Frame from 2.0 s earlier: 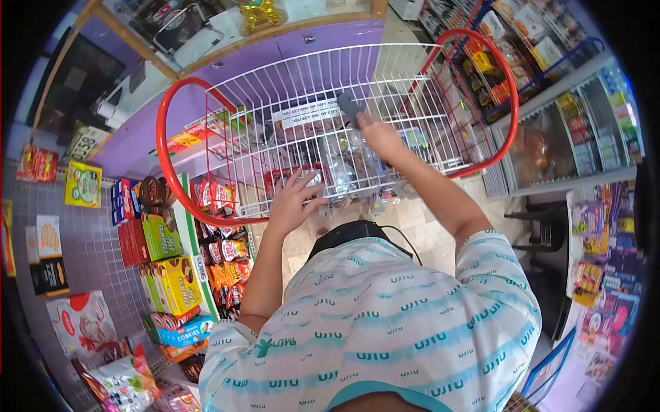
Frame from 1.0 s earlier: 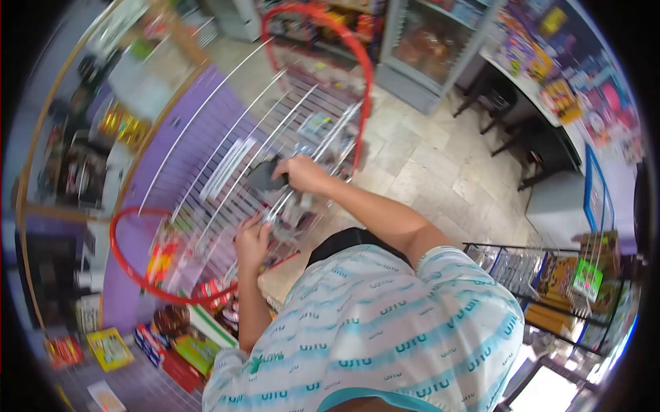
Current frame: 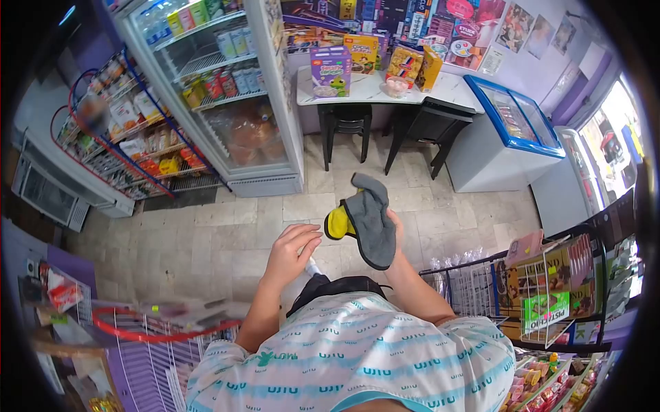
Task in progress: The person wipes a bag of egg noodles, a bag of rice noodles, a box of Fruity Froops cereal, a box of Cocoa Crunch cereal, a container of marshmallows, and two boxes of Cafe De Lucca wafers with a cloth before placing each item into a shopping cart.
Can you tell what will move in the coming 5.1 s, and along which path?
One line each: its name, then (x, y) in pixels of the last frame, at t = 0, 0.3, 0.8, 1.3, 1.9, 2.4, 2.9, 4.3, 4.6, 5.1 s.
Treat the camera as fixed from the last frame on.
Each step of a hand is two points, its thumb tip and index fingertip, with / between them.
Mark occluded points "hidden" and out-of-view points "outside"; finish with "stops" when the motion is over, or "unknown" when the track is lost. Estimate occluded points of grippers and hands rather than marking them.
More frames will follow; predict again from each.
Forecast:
gray and yellow cloth: (363, 220) (365, 150) (393, 111) (428, 83) (426, 67) (431, 45) (407, 53) (423, 24) (410, 34) (365, 10)
bag of egg noodles: (404, 65) (404, 65) (404, 65) (404, 65) (404, 65) (405, 66) (397, 72) (412, 20) (403, 17) (362, 26)
clear container of marshmallows: (397, 87) (397, 87) (397, 87) (397, 87) (374, 77) (367, 78) (360, 79) stops
left hand: (319, 242)/(319, 236) (307, 157)/(309, 154) (363, 93)/(365, 90) (405, 99)/(411, 93) (385, 90)/(387, 91) (404, 47)/(402, 46) (395, 58)/(393, 60) (412, 12)/(412, 13) (399, 8)/(400, 10) (361, 16)/(356, 15)
right hand: (386, 207)/(366, 201) (390, 147)/(374, 139) (413, 112)/(403, 103) (442, 83)/(434, 77) (439, 68)/(432, 63) (437, 44)/(434, 42) (415, 55)/(413, 51) (425, 20)/(427, 16) (410, 31)/(411, 24) (364, 12)/outside

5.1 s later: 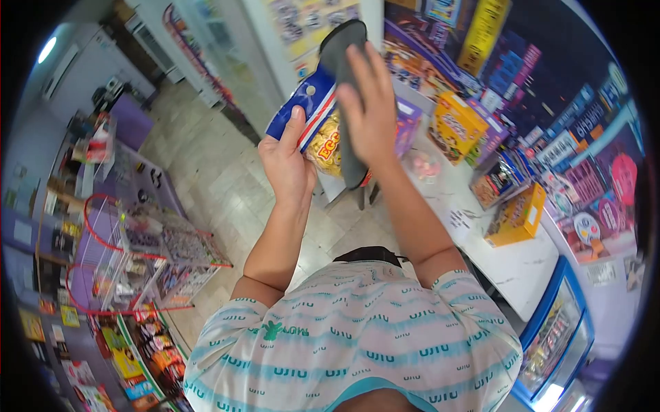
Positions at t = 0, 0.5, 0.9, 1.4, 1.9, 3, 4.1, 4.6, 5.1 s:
gray and yellow cloth: (344, 88) (186, 164) (171, 253) (147, 251) (136, 299) (95, 272) (100, 264) (96, 272) (103, 281)
bag of egg noodles: (316, 124) (155, 196) (133, 250) (119, 267) (98, 309) (77, 271) (84, 261) stops
left hand: (296, 109)/(301, 99) (128, 202)/(133, 195) (98, 255)/(100, 248) (90, 295)/(91, 291) (83, 326)/(83, 327) (62, 271)/(63, 269) (70, 256)/(66, 252) (81, 267)/(78, 260) (92, 274)/(90, 270)
right hand: (338, 91)/(353, 53) (167, 128)/(167, 144) (127, 235)/(129, 251) (112, 250)/(116, 267) (115, 296)/(120, 309) (88, 274)/(84, 262) (91, 260)/(94, 249) (86, 261)/(87, 257) (110, 283)/(108, 268)

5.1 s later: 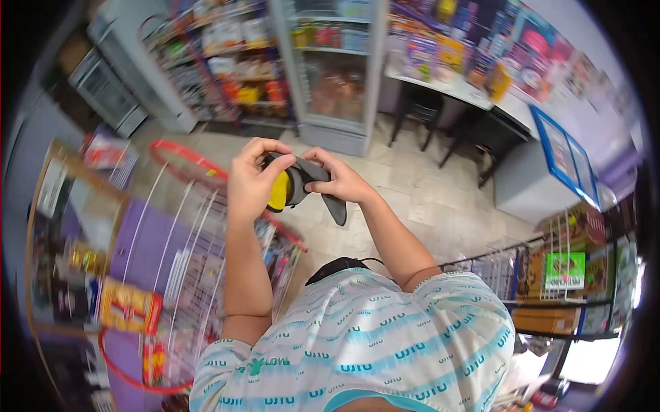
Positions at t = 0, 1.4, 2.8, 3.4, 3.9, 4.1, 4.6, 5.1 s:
gray and yellow cloth: (301, 183) (481, 90) (500, 60) (495, 55) (486, 67) (483, 59) (450, 33) (424, 32)
blue bag of Hofan rice noodles: (478, 72) (478, 72) (489, 61) (488, 47) (472, 40) (457, 34) (417, 33) (385, 47)
left hand: (289, 158)/(285, 151) (462, 66)/(463, 65) (490, 52)/(487, 52) (486, 35)/(485, 38) (473, 15)/(473, 19) (475, 32)/(452, 20) (440, 36)/(424, 31) (413, 41)/(395, 38)
right hand: (308, 191)/(299, 163) (494, 90)/(490, 85) (503, 59)/(506, 60) (492, 56)/(497, 54) (487, 58)/(478, 55) (483, 49)/(473, 47) (452, 46)/(447, 32) (436, 51)/(425, 37)

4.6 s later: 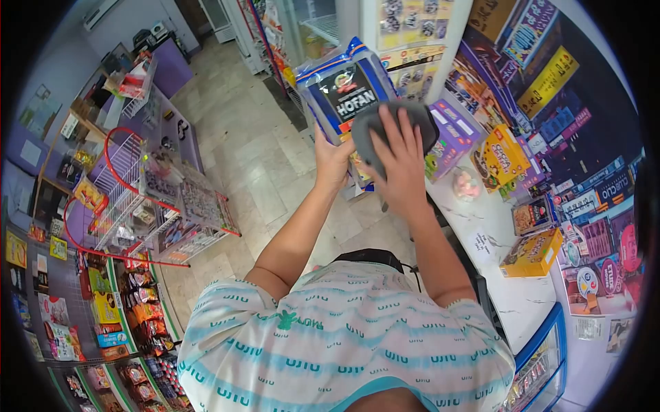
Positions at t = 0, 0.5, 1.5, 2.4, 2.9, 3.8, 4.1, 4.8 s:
gray and yellow cloth: (392, 132) (255, 124) (154, 141) (87, 208) (89, 271) (83, 210) (92, 199) (90, 204)
blue bag of Hofan rice noodles: (349, 106) (207, 132) (127, 193) (100, 234) (78, 287) (68, 229) (76, 213) (74, 217)
left hand: (360, 131)/(336, 108) (238, 137)/(227, 122) (150, 200)/(144, 192) (117, 240)/(113, 241) (88, 290)/(86, 289) (85, 235)/(78, 232) (89, 219)/(81, 214) (91, 218)/(86, 214)
right hand: (366, 165)/(374, 129) (255, 169)/(248, 137) (158, 138)/(152, 155) (91, 206)/(92, 210) (98, 282)/(86, 266) (85, 227)/(81, 212) (91, 212)/(92, 199) (90, 213)/(91, 203)

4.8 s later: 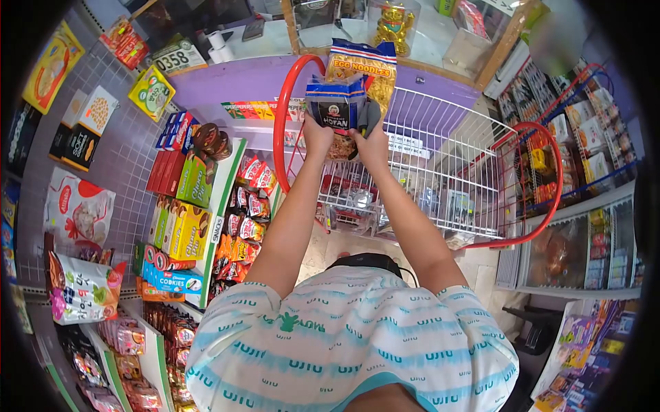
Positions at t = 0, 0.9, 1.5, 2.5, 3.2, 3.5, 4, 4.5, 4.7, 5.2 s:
gray and yellow cloth: (368, 118) (531, 302) (534, 384) (553, 397) (553, 408) (559, 405) (556, 381) (561, 392) (584, 382) (580, 381)
blue bag of Hofan rice noodles: hidden hidden (562, 386) (562, 386) (558, 384) (562, 388) (551, 374) (569, 379) (578, 370) (590, 359)
left hand: (326, 127)/(312, 106) (536, 290)/(550, 287) (543, 377)/(548, 381) (570, 384)/(571, 385) (568, 388)/(568, 388) (569, 391)/(570, 389) (562, 376)/(561, 375) (582, 373)/(581, 372) (588, 369)/(587, 369) unknown
right hand: (352, 131)/(370, 116) (541, 310)/(541, 286) (533, 392)/(539, 383) (547, 408)/(553, 402) outside/(552, 411) outside/(559, 408) (558, 381)/(556, 380) (564, 393)/(562, 392) (583, 379)/(584, 382) (580, 383)/(584, 372)

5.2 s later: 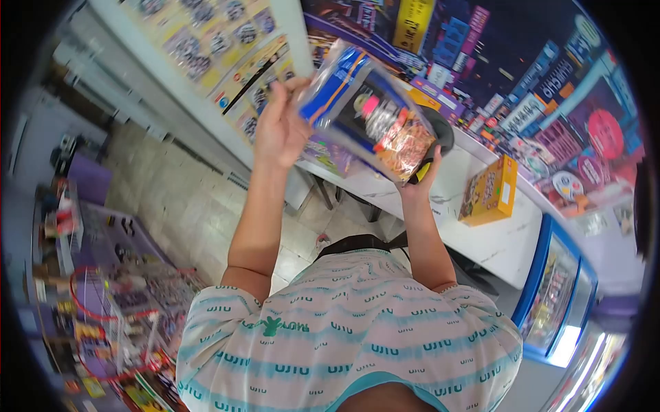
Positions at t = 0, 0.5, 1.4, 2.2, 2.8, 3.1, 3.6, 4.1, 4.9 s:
gray and yellow cloth: (435, 139) (279, 211) (120, 326) (131, 343) (101, 359) (98, 353) (110, 354) (105, 353) (138, 371)
blue bag of Hofan rice noodles: (369, 113) (236, 187) (145, 373) (122, 369) (97, 376) (93, 365) (100, 363) (93, 374) (95, 391)
left hand: (280, 85)/(305, 76) (268, 213)/(230, 195) (164, 383)/(149, 360) (130, 380)/(128, 370) (110, 378)/(101, 379) (105, 369)/(96, 368) (110, 368)/(105, 368) (110, 371)/(102, 371) (129, 370)/(120, 364)
right hand: (439, 145)/(413, 126) (292, 219)/(265, 197) (116, 326)/(122, 336) (120, 345)/(125, 353) (107, 370)/(100, 362) (103, 363)/(97, 352) (110, 360)/(107, 350) (105, 357)/(106, 354) (147, 373)/(138, 358)

